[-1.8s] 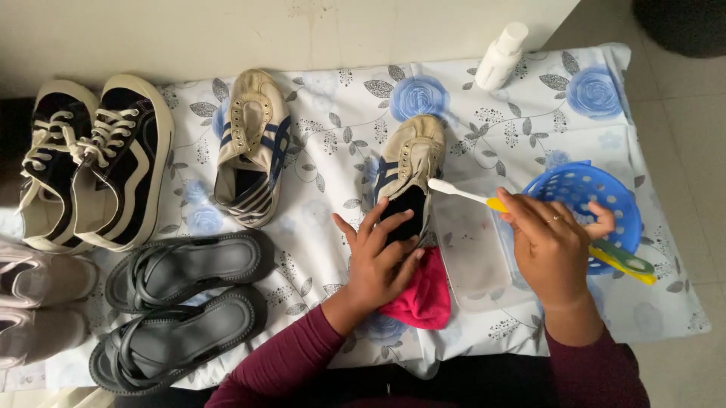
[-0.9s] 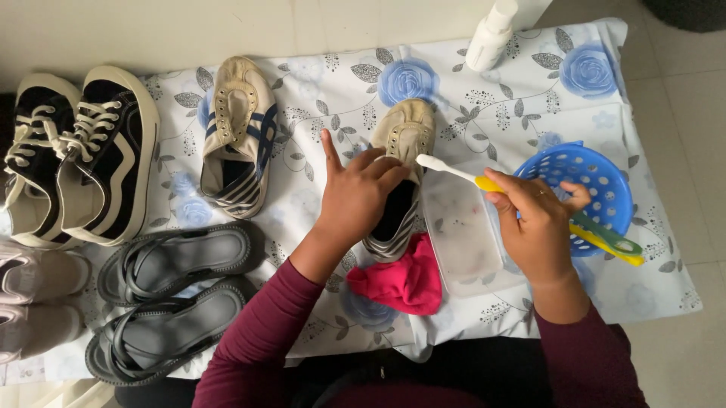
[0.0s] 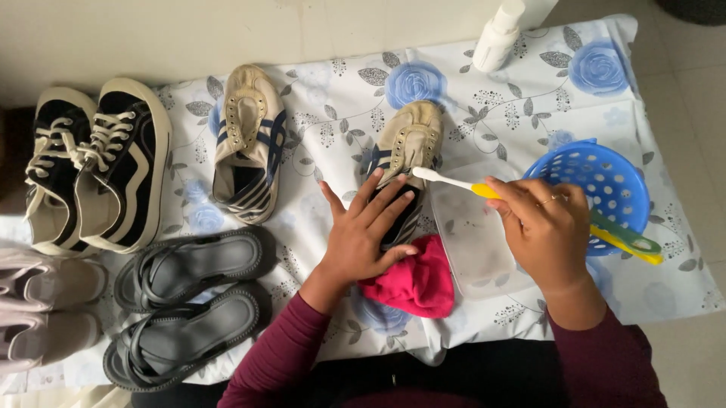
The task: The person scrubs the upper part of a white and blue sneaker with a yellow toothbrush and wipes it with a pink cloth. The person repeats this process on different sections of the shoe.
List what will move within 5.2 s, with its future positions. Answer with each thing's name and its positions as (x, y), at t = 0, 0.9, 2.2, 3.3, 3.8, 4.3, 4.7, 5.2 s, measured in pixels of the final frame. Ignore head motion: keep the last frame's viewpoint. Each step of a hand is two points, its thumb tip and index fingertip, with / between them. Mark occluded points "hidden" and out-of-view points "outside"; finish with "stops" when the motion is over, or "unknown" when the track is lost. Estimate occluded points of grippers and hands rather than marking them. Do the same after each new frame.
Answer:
yellow and white toothbrush: (482, 190) (484, 191) (484, 187) (485, 183) (476, 192) (473, 198) (486, 192) (488, 205)
left hand: (420, 253)/(413, 193) (417, 236)/(421, 219) (419, 241)/(426, 224) (414, 244)/(418, 217) (416, 245)/(416, 211) stops
right hand: (491, 202)/(488, 177) (510, 188)/(490, 187) (513, 192)/(492, 180) (515, 192)/(495, 173) (506, 202)/(481, 182) (490, 207)/(477, 189) (512, 202)/(493, 183) (506, 212)/(493, 196)

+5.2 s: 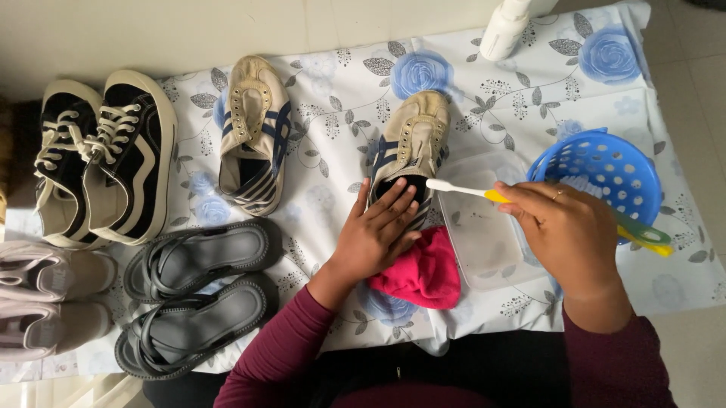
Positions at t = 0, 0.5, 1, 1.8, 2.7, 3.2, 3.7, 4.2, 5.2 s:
left hand: (420, 233)/(418, 204) (419, 236)/(420, 215) (420, 236)/(420, 216) (422, 238)/(421, 217) (428, 245)/(407, 230) (429, 250)/(407, 227) (427, 251)/(410, 224) stops

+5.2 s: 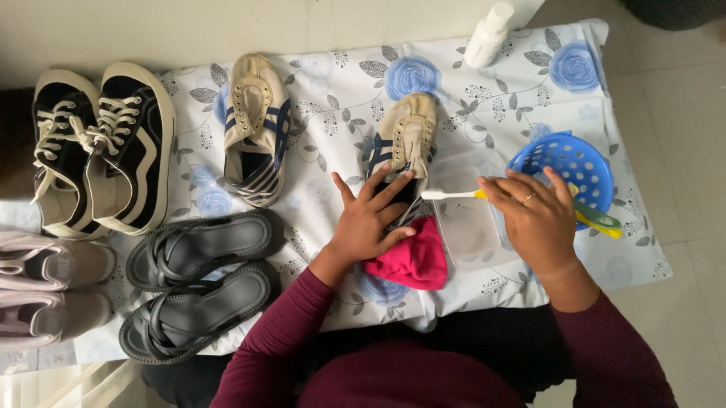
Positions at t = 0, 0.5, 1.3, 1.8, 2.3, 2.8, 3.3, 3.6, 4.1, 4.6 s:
yellow and white toothbrush: (478, 194) (480, 178) (477, 170) (473, 189) (471, 199) (474, 199) (470, 206) (468, 212) (465, 217) (454, 230)
left hand: (419, 232)/(406, 209) (414, 220)/(407, 214) (414, 220)/(406, 216) (413, 219)/(404, 215) (411, 194)/(414, 181) (417, 192)/(414, 180) (420, 233)/(414, 183) (404, 224)/(397, 219) stops
right hand: (494, 195)/(481, 180) (510, 168)/(482, 167) (503, 166)/(477, 161) (499, 190)/(472, 184) (492, 203)/(471, 189) (494, 207)/(476, 191) (485, 216)/(472, 199) (481, 224)/(468, 203) (482, 229)/(465, 209) (471, 236)/(454, 222)

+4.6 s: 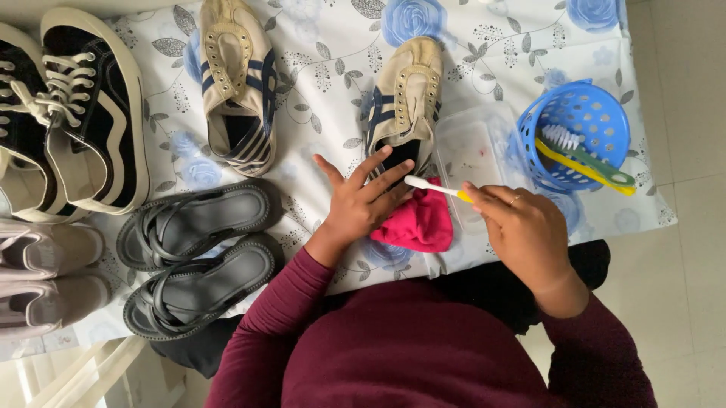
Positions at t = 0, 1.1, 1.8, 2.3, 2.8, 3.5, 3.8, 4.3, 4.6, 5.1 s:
yellow and white toothbrush: (463, 196) (497, 171) (479, 195) (485, 183) (481, 183) (479, 182) (476, 186) (481, 179) stops
right hand: (481, 202)/(463, 187) (513, 195)/(506, 164) (493, 207)/(480, 185) (504, 193)/(489, 182) (498, 193)/(484, 184) (496, 191)/(485, 180) (507, 198)/(479, 178) (491, 191)/(485, 175) stops

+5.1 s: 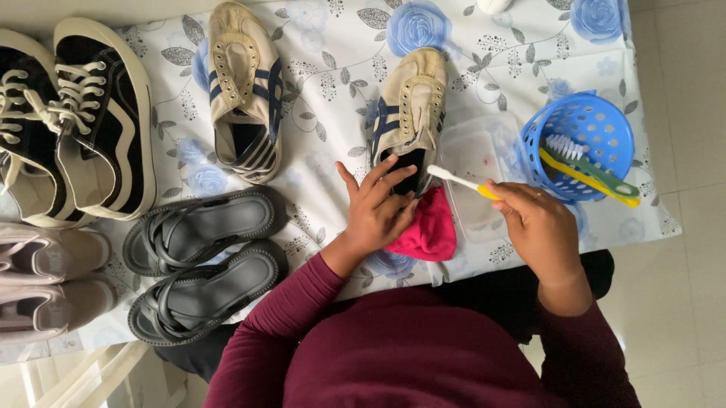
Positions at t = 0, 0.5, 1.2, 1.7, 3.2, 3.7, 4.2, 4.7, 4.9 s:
yellow and white toothbrush: (484, 190) (476, 200) (473, 203) (476, 200) (478, 198) (486, 186) (488, 184) (478, 196) (476, 199)
left hand: (416, 201)/(411, 203) (416, 200)/(410, 202) (417, 199)/(410, 201) (417, 197)/(408, 201) (423, 199)/(419, 197) (422, 200)/(423, 198) stops
right hand: (494, 201)/(489, 188) (486, 209)/(477, 196) (483, 213)/(473, 198) (487, 211)/(476, 195) (503, 211)/(479, 190) (502, 201)/(486, 183) (508, 197)/(491, 179) (500, 207)/(478, 189) (498, 211)/(476, 194)

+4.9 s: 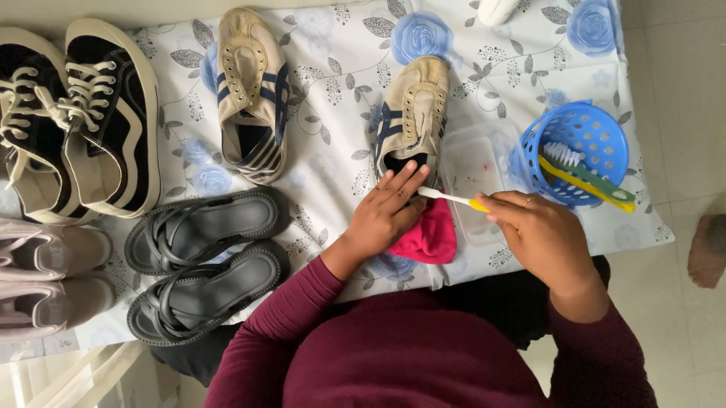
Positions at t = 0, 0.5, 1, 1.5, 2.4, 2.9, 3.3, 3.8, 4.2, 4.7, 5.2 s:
left hand: (423, 200)/(427, 200) (424, 202)/(427, 200) (423, 203)/(419, 201) (422, 206)/(419, 202) (417, 204)/(413, 202) (417, 204)/(412, 202) (415, 203)/(412, 202) (416, 204)/(411, 203) (417, 203)/(414, 201) (419, 204)/(416, 199) (421, 202)/(422, 198)

